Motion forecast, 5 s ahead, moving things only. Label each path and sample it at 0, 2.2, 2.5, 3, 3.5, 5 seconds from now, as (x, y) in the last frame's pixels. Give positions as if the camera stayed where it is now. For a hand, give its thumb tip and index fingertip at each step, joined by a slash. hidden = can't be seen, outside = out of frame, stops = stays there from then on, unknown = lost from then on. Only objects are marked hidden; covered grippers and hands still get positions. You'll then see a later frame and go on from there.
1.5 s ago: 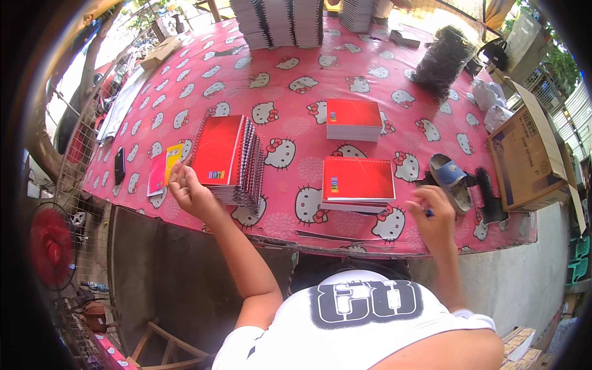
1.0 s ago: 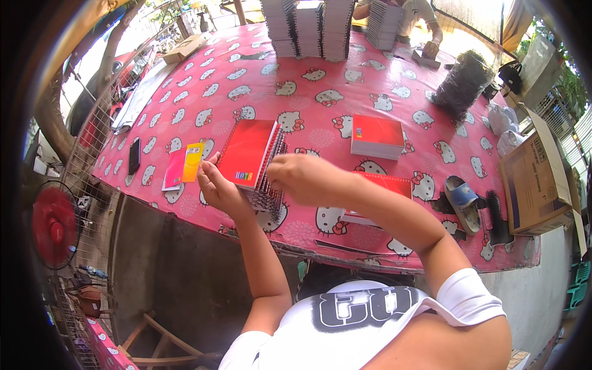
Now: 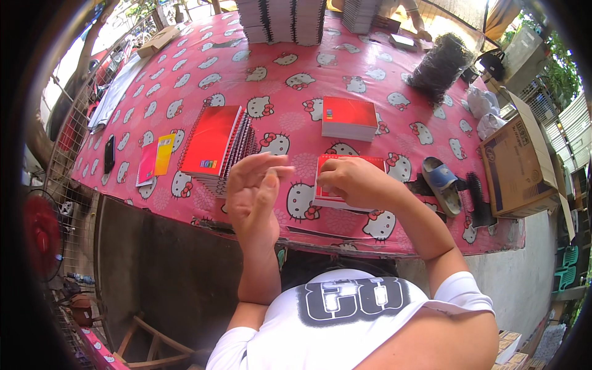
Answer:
red spiral notebook: (352, 172) (372, 171) (367, 174) (365, 175) (366, 176) (372, 176)
blue slide sandal: (441, 185) (441, 185) (441, 185) (441, 185) (441, 185) (432, 159)
left hand: (266, 176)/(261, 150) (379, 180)/(373, 170) (375, 184)/(375, 174) (375, 183)/(376, 174) (376, 184)/(376, 175) (374, 173)/(366, 158)
right hand: (333, 192)/(323, 186) (403, 186)/(399, 177) (396, 187)/(401, 177) (391, 185)/(398, 174) (391, 180)/(393, 176) (413, 169)/(417, 152)

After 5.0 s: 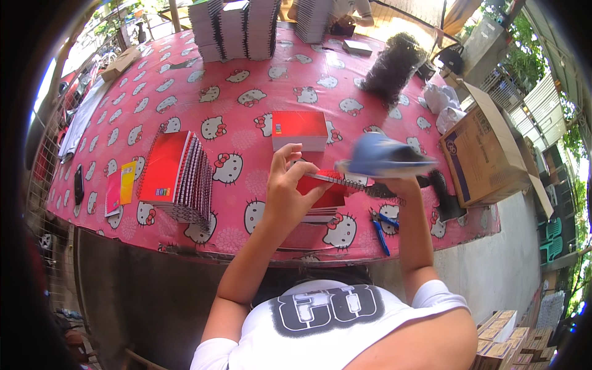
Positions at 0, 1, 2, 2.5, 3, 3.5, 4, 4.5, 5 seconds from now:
red spiral notebook: (320, 185) (323, 172) (330, 175) (309, 173) (313, 177) (307, 185) (310, 182) (315, 178) (191, 141)
blue slide sandal: (386, 159) (340, 143) (421, 182) (420, 189) stops
blue-handled cutting pliers: (382, 228) (382, 228) (382, 228) (382, 228) (382, 228) (386, 220) (342, 222) (371, 223) (383, 221)
black spiral binding coil: (356, 186) (342, 166) (336, 167) (312, 169) (317, 173) (331, 183) (328, 182) (324, 179) (231, 136)
left hand: (326, 182)/(316, 168) (313, 168)/(300, 149) (303, 173)/(301, 159) (301, 178)/(297, 160) (301, 179)/(298, 163) (325, 210)/(321, 200) (319, 209)/(315, 205) (313, 205)/(305, 203) (124, 221)/(112, 198)
right hand: (367, 172)/(370, 155) (343, 158)/(342, 142) (426, 201)/(436, 192) (309, 173)/(312, 166) (315, 178)/(321, 154) (379, 230)/(397, 212) (342, 235)/(345, 209) (363, 237)/(366, 218) (201, 119)/(210, 88)

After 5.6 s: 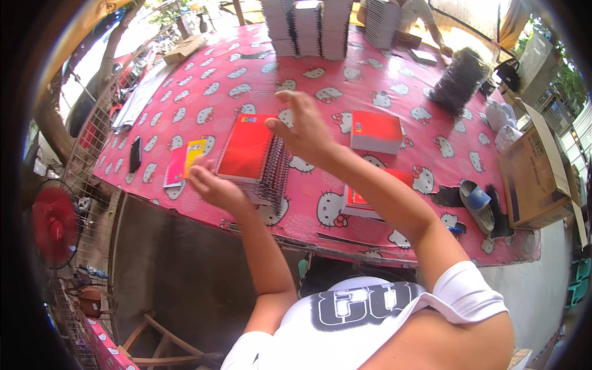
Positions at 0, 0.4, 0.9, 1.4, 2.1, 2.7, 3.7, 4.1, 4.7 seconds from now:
red spiral notebook: (370, 192) (397, 190) (383, 183) (385, 185) (383, 187) (379, 186) (392, 191) (398, 192) (392, 187)
blue slide sandal: (476, 204) (476, 204) (476, 204) (476, 204) (476, 204) (476, 204) (458, 182) (467, 188) (423, 160)
black spiral binding coil: hidden hidden hidden (491, 197) (424, 191) (418, 196) (428, 205) (427, 201) (406, 191)
left hand: (189, 168)/(201, 157) (286, 219)/(265, 176) (382, 189)/(383, 177) (394, 190)/(392, 183) (399, 196)/(391, 186) (393, 196)/(392, 184) (403, 200)/(397, 184) (410, 198)/(401, 181) (369, 180)/(364, 159)
right hand: (271, 120)/(279, 95) (411, 193)/(424, 179) (384, 195)/(395, 186) (489, 201)/(496, 199) (417, 195)/(422, 182) (408, 195)/(414, 187) (448, 195)/(451, 179) (445, 187)/(446, 174) (419, 175)/(419, 160)

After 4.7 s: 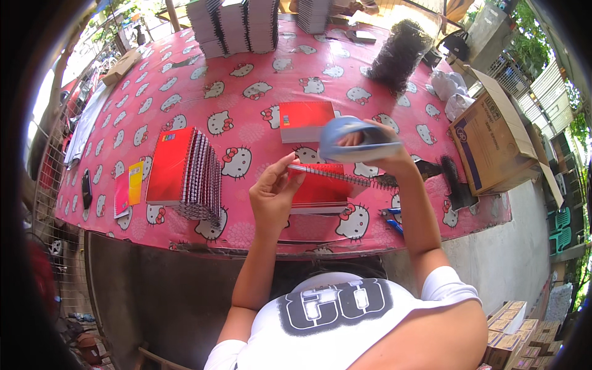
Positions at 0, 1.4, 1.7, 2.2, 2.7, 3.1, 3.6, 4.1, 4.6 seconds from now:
red spiral notebook: (326, 178) (345, 175) (317, 178) (318, 179) (166, 163) stops
red spiral notebook: (319, 194) (319, 194) (319, 194) (319, 194) (319, 194) (311, 181) (314, 174) (329, 173) (323, 174)
blue slide sandal: (359, 142) (424, 173) stops
blue-handled cutting pliers: (392, 219) (392, 219) (395, 214) (347, 220) (391, 212) (413, 209) stops
black spiral binding coil: (344, 178) (349, 171) (337, 178) (336, 182) (142, 163) (149, 162) hidden hidden hidden
black spiral binding coil: hidden hidden hidden hidden hidden hidden hidden (444, 162) (363, 171)
left hand: (301, 174)/(292, 152) (320, 177)/(312, 167) (328, 207)/(325, 204) (326, 209)/(324, 205) (137, 186)/(137, 194) (137, 187)/(129, 184) (322, 182)/(320, 161) (336, 180)/(331, 171) (331, 183)/(328, 170)
right hand: (354, 159)/(353, 143) (379, 204)/(392, 172) (389, 225)/(397, 204) (348, 238)/(344, 224) (390, 219)/(401, 203) (328, 175)/(345, 159) (312, 190)/(324, 175) (435, 171)/(441, 169) (360, 178)/(357, 168)

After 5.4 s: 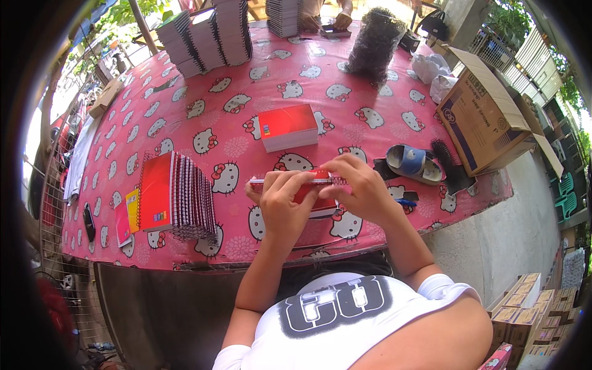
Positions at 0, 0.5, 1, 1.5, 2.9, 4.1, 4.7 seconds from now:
red spiral notebook: (298, 187) (302, 188) (301, 188) (298, 193) (276, 181) (295, 193) (190, 211)
blue slide sandal: (414, 164) (414, 164) (412, 161) (374, 161) (416, 171) stops
blue-handled cutting pliers: (405, 203) (405, 203) (405, 203) (405, 203) (405, 203) (361, 224) hidden
black spiral binding coil: (339, 180) (326, 182) (356, 187) (337, 185) (311, 175) (336, 182) (247, 167)
left hand: (316, 188)/(312, 177) (318, 187)/(313, 177) (324, 192)/(315, 179) (324, 191)/(311, 180) (306, 198)/(292, 197) (327, 208)/(329, 202) (182, 220)/(162, 210)
right hand: (327, 183)/(331, 173) (323, 180)/(326, 177) (423, 180)/(430, 165) (363, 161)/(359, 144) (400, 202)/(416, 180) (367, 229)/(366, 218) (238, 179)/(206, 156)

